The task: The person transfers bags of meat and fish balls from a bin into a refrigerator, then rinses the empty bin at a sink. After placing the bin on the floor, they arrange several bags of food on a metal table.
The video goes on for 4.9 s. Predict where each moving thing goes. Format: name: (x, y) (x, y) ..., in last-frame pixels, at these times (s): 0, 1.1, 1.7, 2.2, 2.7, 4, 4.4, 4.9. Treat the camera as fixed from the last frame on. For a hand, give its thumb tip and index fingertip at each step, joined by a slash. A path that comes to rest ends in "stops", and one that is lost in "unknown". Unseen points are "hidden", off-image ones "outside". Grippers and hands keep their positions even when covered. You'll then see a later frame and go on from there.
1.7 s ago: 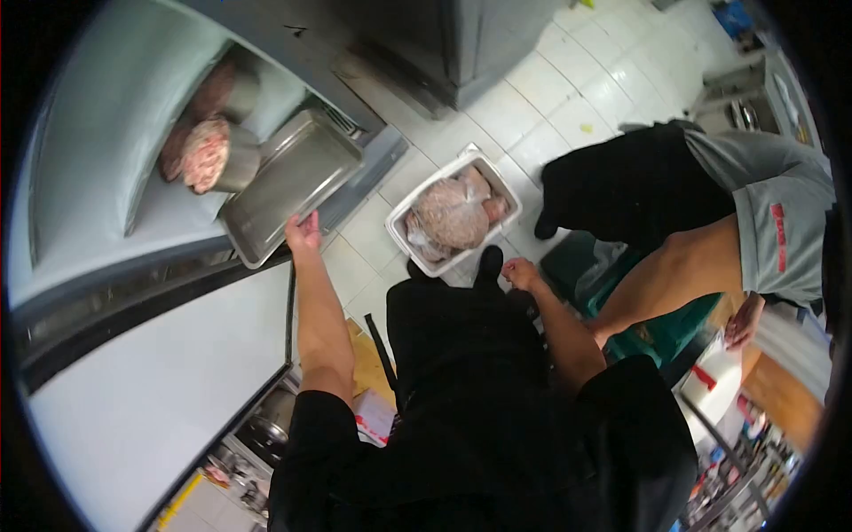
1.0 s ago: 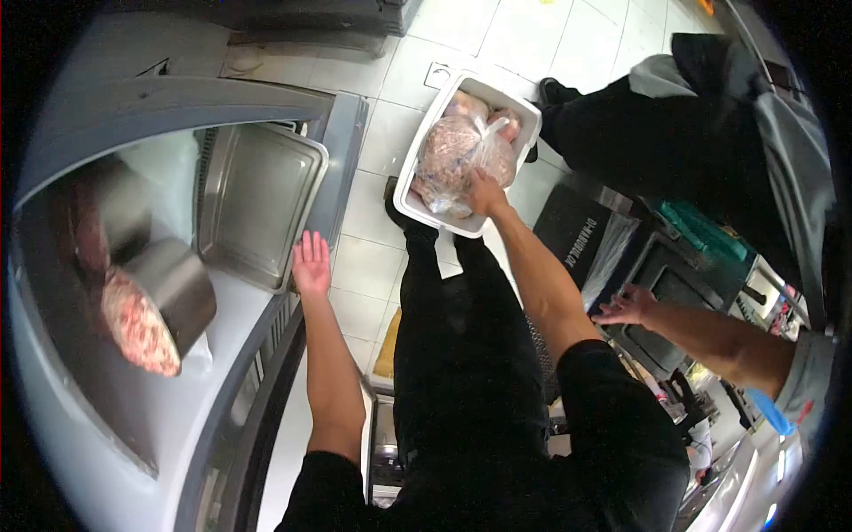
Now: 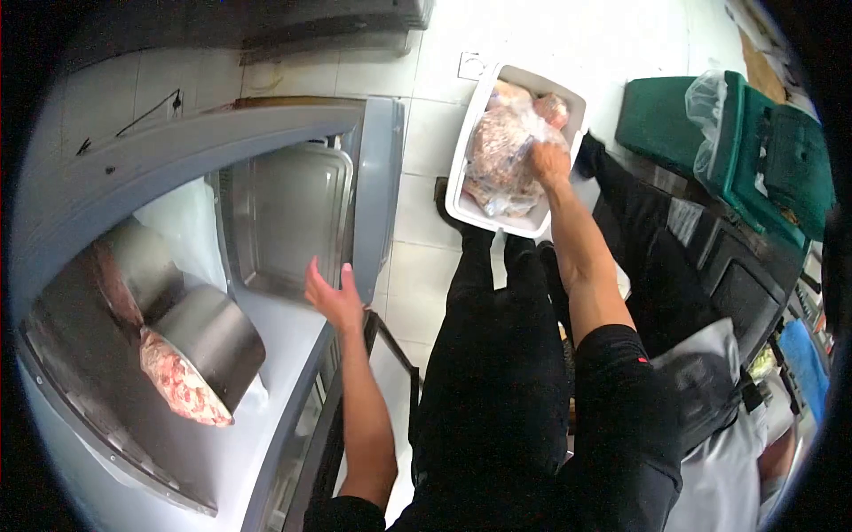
large bag of brownish minced meat: (510, 149) (514, 172) (698, 227) (745, 84) hidden hidden hidden hidden
left hand: (343, 269)/(322, 263) (430, 324)/(423, 310) (573, 329)/(569, 316) (596, 259)/(591, 239) (617, 44)/(607, 39) outside unknown
right hand: (538, 147)/(538, 139) (531, 188)/(525, 178) (699, 218)/(703, 217) (741, 75)/(745, 80) unknown

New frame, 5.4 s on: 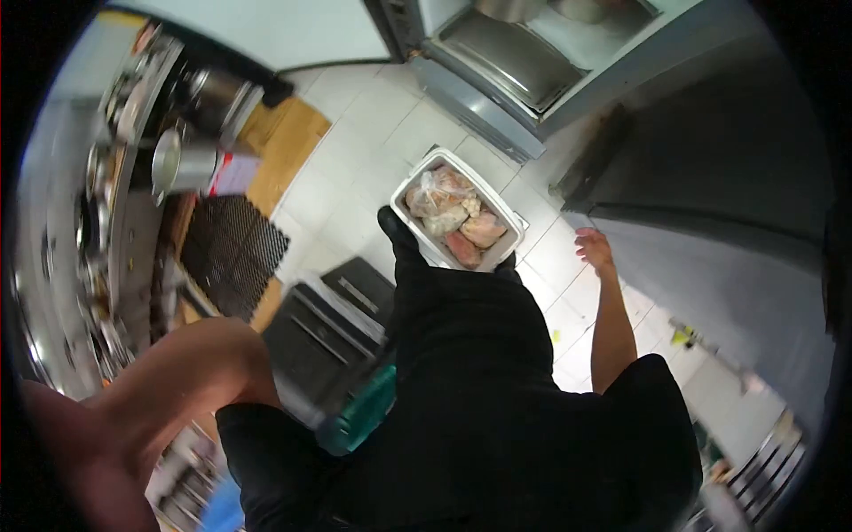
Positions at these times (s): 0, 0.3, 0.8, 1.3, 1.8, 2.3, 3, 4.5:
knotted bag of orange-tan meat pieces: (434, 194) (434, 194) (434, 194) (434, 194) (449, 187) (452, 193) (448, 132) hidden
right hand: (579, 243)/(575, 235) (516, 305)/(513, 297) (445, 298)/(442, 292) (431, 268)/(434, 265) (425, 188)/(437, 193) (428, 189)/(427, 189) (471, 222)/(515, 210) unknown

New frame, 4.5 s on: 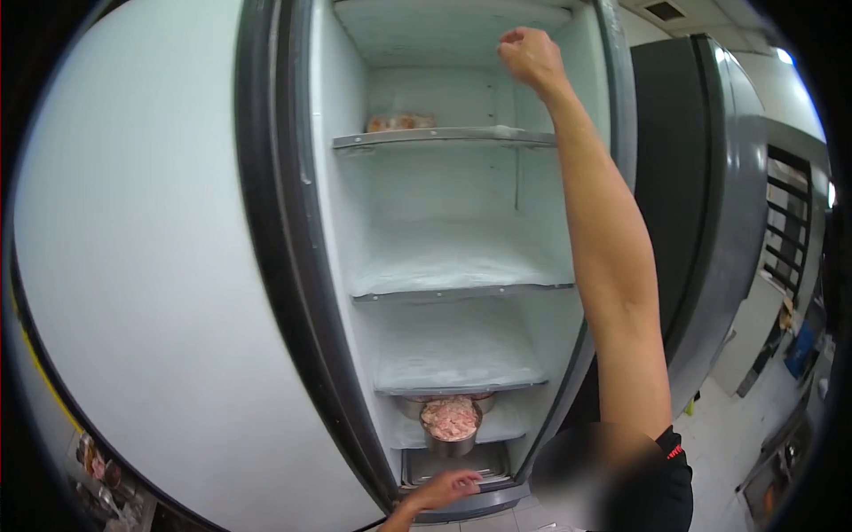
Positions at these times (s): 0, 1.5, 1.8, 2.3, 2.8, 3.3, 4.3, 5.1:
left hand: (473, 491)/(477, 481) outside outside outside outside outside outside outside
right hand: (506, 47)/(511, 39) outside outside outside outside unknown

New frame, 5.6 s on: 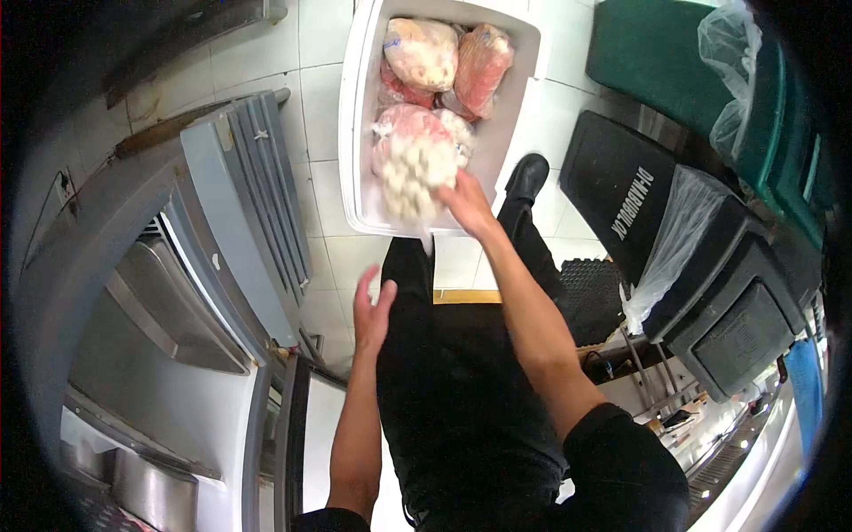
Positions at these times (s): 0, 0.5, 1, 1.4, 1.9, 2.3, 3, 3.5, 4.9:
flat bag of white fish balls: (418, 173) (372, 273) (377, 284) (401, 315) (460, 361) (436, 360) (439, 426) (391, 453) outside
loose bag of greyish-white fish balls: (455, 130) (452, 138) (453, 148) (492, 176) (745, 460) (763, 448) (777, 345) hidden hidden
left hand: (394, 289)/(379, 269) (354, 279)/(354, 258) (361, 292)/(355, 272) (399, 316)/(385, 290) (456, 375)/(441, 330) (444, 365)/(425, 323) (442, 438)/(416, 412) (395, 465)/(366, 445) unknown
right hand: (433, 190)/(429, 175) (441, 135)/(464, 120) (442, 148)/(461, 129) (519, 196)/(527, 174) (732, 449)/(752, 418) (753, 460)/(759, 453) (772, 349)/(778, 341) (790, 415)/(798, 409) unknown

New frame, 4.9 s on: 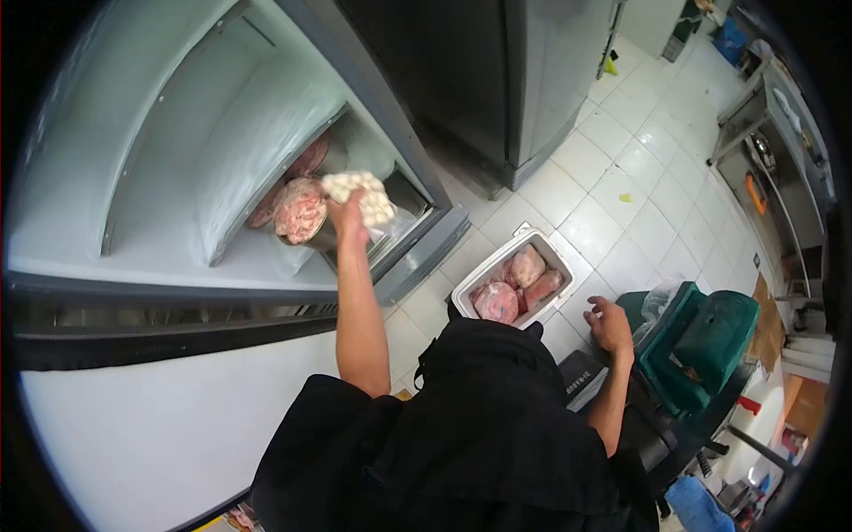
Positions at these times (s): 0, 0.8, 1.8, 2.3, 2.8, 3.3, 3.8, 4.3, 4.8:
flat bag of white fish balls: (359, 198) (368, 156) stops
bag of pale yellowish chicken: (526, 266) (526, 266) (518, 271) (509, 272) (508, 278) (481, 293) (350, 215) (321, 194) (319, 194)
left hand: (365, 188)/(350, 180) (381, 168)/(366, 152) (467, 349)/(469, 345) (481, 320)/(482, 317) (483, 291)/(484, 288) (464, 295)/(476, 293) (326, 225)/(338, 214) (315, 204)/(306, 200) (329, 193)/(325, 182)
right hand: (589, 315)/(592, 300) (584, 364)/(587, 356) (518, 265)/(528, 260) (512, 270)/(514, 272) (514, 285)/(520, 284) (501, 291)/(498, 287) (457, 285)/(456, 277) (488, 305)/(489, 299) (490, 320)/(491, 314)

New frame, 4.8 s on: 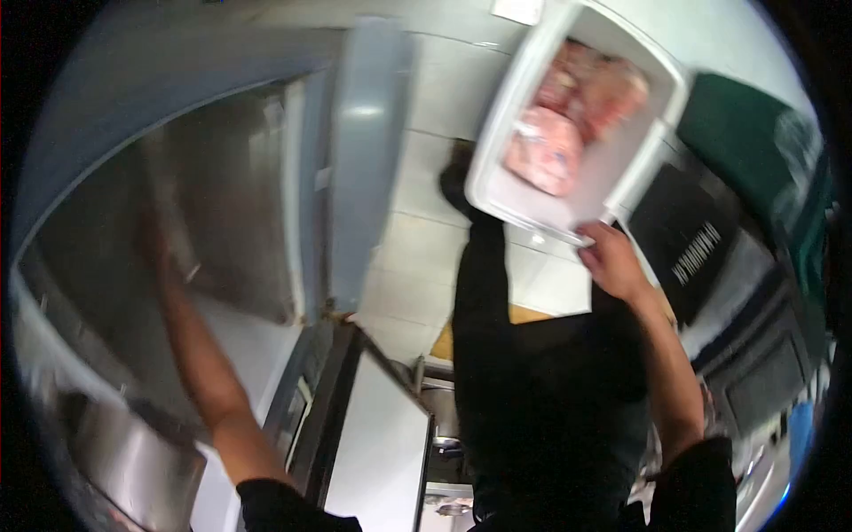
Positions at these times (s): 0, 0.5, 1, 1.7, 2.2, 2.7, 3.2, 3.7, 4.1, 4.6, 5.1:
rectangular steel tray: (226, 206) (226, 206) (226, 206) (226, 206) (224, 213) (218, 204) (233, 211) (255, 205) stops
wrapped oblong slab of red meat: (611, 97) (605, 103) (588, 74) (504, 219) (134, 263) (149, 248) (151, 240) (140, 272) (119, 261) (136, 193) (146, 217)
left hand: (162, 205)/(147, 197) (188, 246)/(175, 239) (590, 291)/(589, 279) (523, 292)/(481, 248) (128, 301)/(124, 272) (134, 215)/(121, 213) (166, 222)/(141, 213) (151, 273)/(143, 270) (137, 265)/(120, 264) (144, 177)/(129, 166) (150, 221)/(136, 212)
right hand: (586, 250)/(582, 229) (615, 97)/(603, 79) (601, 76)/(594, 59) (594, 231)/(534, 184) (291, 216)/(268, 208) (267, 213)/(270, 211) (278, 220)/(285, 218) (321, 233)/(321, 229) (330, 233)/(327, 230) (326, 229)/(328, 226) (322, 223)/(327, 219)

